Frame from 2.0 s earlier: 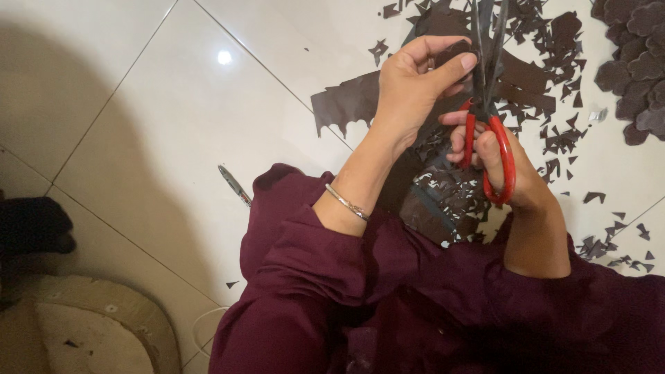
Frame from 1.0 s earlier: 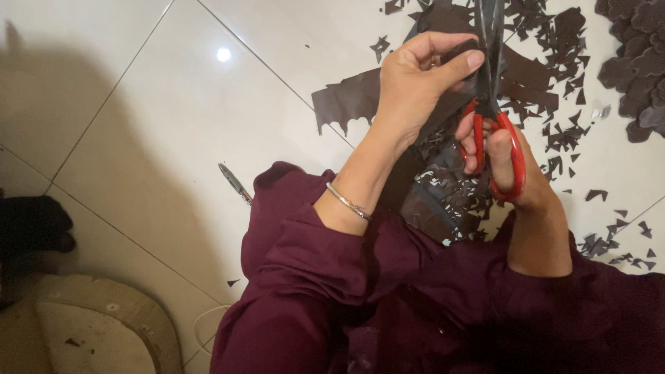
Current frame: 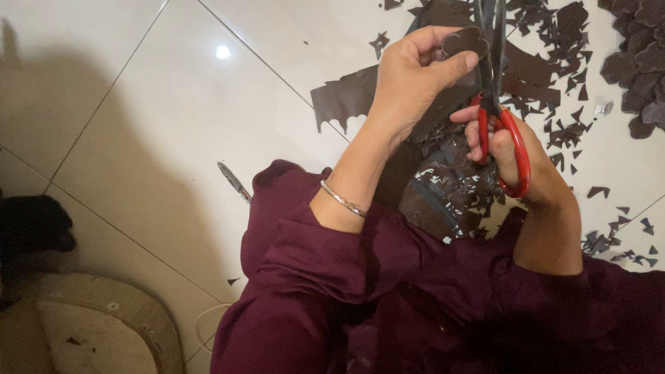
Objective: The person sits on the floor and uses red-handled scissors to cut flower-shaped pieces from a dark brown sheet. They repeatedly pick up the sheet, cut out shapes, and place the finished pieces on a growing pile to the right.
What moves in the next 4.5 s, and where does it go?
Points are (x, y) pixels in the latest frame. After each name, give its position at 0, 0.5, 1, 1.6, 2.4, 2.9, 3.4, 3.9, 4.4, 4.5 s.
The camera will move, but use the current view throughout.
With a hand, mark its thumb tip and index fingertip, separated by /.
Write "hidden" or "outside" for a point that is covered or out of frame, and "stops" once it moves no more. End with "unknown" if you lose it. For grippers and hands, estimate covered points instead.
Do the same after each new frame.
red-handled scissors: (490, 96) (492, 98) (496, 98) (491, 99) (491, 99) (507, 94) (537, 85) (555, 82) (559, 78) (559, 77)
brown flower cutout: (465, 45) (466, 47) (461, 55) (468, 46) (469, 47) (459, 51) (477, 79) (491, 87) (499, 86) (507, 82)
left hand: (471, 57)/(472, 38) (472, 59)/(473, 42) (464, 57)/(480, 37) (465, 61)/(468, 45) (466, 58)/(471, 49) (460, 60)/(476, 37) (474, 84)/(479, 66) (491, 93)/(497, 88) (489, 71)/(489, 76) (491, 85)/(494, 73)
right hand: (497, 129)/(459, 116) (509, 122)/(468, 137) (494, 130)/(466, 117) (490, 133)/(462, 118) (508, 127)/(461, 126) (517, 123)/(473, 120) (500, 111)/(497, 101) (502, 108)/(500, 112) (507, 103)/(508, 109) (505, 102)/(507, 110)

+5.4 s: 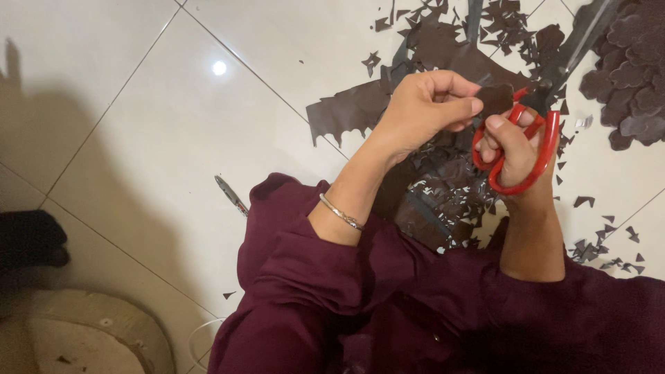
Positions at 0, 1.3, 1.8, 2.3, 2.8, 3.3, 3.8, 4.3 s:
red-handled scissors: (542, 93) (559, 94) (529, 94) (486, 114) (483, 116) (526, 94) outside hidden
brown flower cutout: (495, 100) (499, 97) (476, 91) (471, 86) (470, 86) (474, 126) hidden hidden
wide brown panel with gray trim: (478, 64) (478, 64) (478, 64) (478, 64) (478, 64) (478, 64) (450, 91) (460, 99)
left hand: (477, 102)/(482, 93) (467, 84)/(485, 80) (467, 87)/(477, 76) (467, 85)/(473, 65) (469, 84)/(474, 66) (461, 117)/(467, 104) (428, 118)/(424, 77) (401, 132)/(414, 92)
right hand: (497, 118)/(498, 133) (502, 113)/(495, 118) (495, 119)/(482, 117) (488, 142)/(451, 126) (505, 139)/(450, 146) (490, 121)/(486, 120) outside outside

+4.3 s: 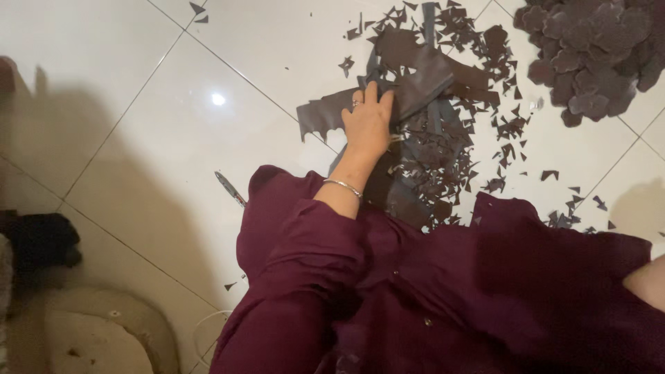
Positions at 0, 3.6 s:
wide brown panel with gray trim: (421, 83) (475, 154)
left hand: (382, 129)/(389, 92) (379, 162)/(382, 152)

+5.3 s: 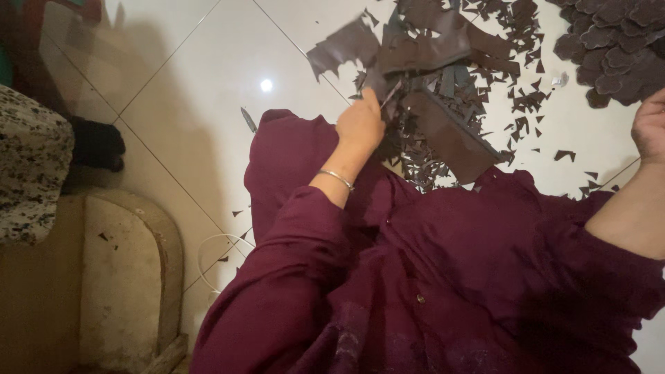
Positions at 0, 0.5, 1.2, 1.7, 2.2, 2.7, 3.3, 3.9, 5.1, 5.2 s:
red-handled scissors: hidden hidden outside outside (654, 87) (593, 73) (600, 63) (627, 79) (615, 77) (611, 75)
rectangular brown strip with gray trim: (453, 135) (453, 135) (466, 147) (445, 67) (403, 86) (379, 21) (337, 36) (310, 9) stops
wide brown panel with gray trim: (428, 50) (428, 50) (428, 50) (428, 50) (428, 50) (428, 50) (429, 20) (444, 42) stops
left hand: (379, 124)/(365, 106) (377, 149)/(376, 142) (428, 140)/(464, 100) (423, 86)/(416, 75) (408, 65)/(415, 70) (362, 66)/(366, 30) (393, 72)/(402, 48) (470, 176)/(475, 166) (393, 71)/(408, 28) (387, 80)/(401, 30)

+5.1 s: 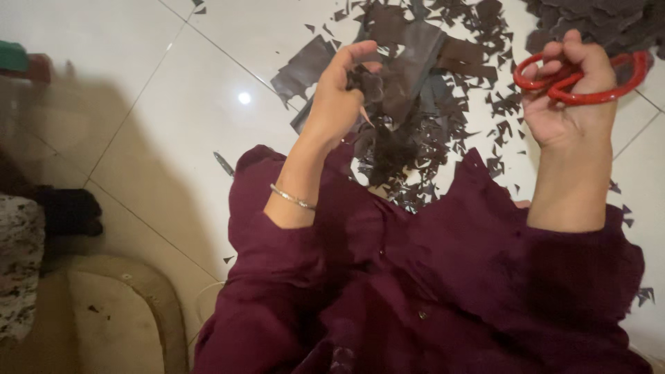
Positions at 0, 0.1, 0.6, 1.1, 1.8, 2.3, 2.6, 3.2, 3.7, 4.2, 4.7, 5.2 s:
red-handled scissors: (592, 77) (587, 75) (465, 81) (455, 73) (438, 52) (445, 50) (430, 58) (394, 74) (392, 76) (386, 73) (384, 73) (396, 73)
brown flower cutout: (367, 83) (367, 95) (346, 76) (366, 77) (399, 78) (402, 74) (387, 68) (371, 53) (371, 50) (371, 47) (373, 46) (366, 57)
left hand: (362, 96)/(371, 51) (357, 106)/(364, 53) (346, 86)/(353, 57) (374, 101)/(374, 92) (395, 73)/(402, 73) (395, 67)/(402, 70) (383, 58)/(388, 56) (374, 56)/(373, 31) (373, 54)/(367, 29) (372, 51)/(367, 28) (374, 50)/(367, 29) (369, 50)/(370, 31)
right hand: (571, 47)/(574, 34) (565, 47)/(567, 35) (453, 104)/(476, 111) (441, 97)/(450, 101) (409, 81)/(419, 68) (412, 78)/(422, 65) (410, 76)/(411, 75) (394, 89)/(382, 99) (394, 90)/(379, 100) (393, 84)/(378, 105) (395, 79)/(380, 110) (399, 83)/(387, 102)

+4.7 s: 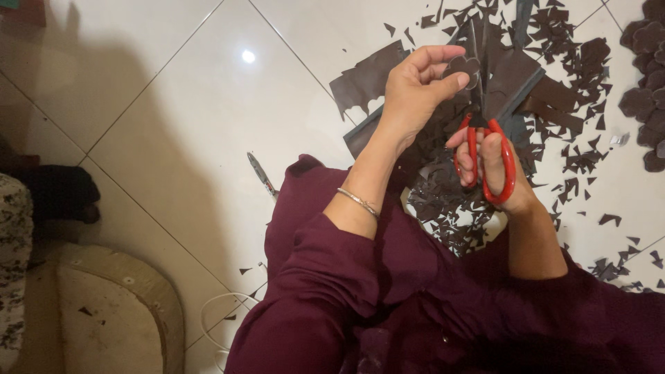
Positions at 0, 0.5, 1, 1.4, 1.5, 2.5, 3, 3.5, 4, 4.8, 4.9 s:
red-handled scissors: (478, 114) (485, 112) (485, 118) (482, 117) (482, 117) (483, 118) (488, 120) (491, 119) (479, 121) stops
brown flower cutout: (463, 74) (449, 82) (457, 75) (460, 76) (460, 77) (459, 75) (458, 70) (444, 72) (451, 70) (458, 74) (458, 74)
left hand: (464, 79)/(461, 51) (456, 76)/(464, 55) (458, 82)/(456, 44) (458, 81)/(458, 52) (459, 80)/(458, 54) (459, 82)/(461, 50) (458, 76)/(453, 43) (445, 69)/(450, 45) (457, 73)/(450, 36) (464, 77)/(457, 40) (463, 76)/(456, 40)
right hand: (501, 133)/(452, 148) (492, 130)/(458, 137) (475, 143)/(465, 138) (479, 140)/(462, 140) (480, 140)/(461, 140) (494, 140)/(463, 148) (499, 137)/(469, 154) (495, 138)/(472, 143) (480, 149)/(457, 142) (488, 144)/(449, 142) (488, 144)/(449, 144)

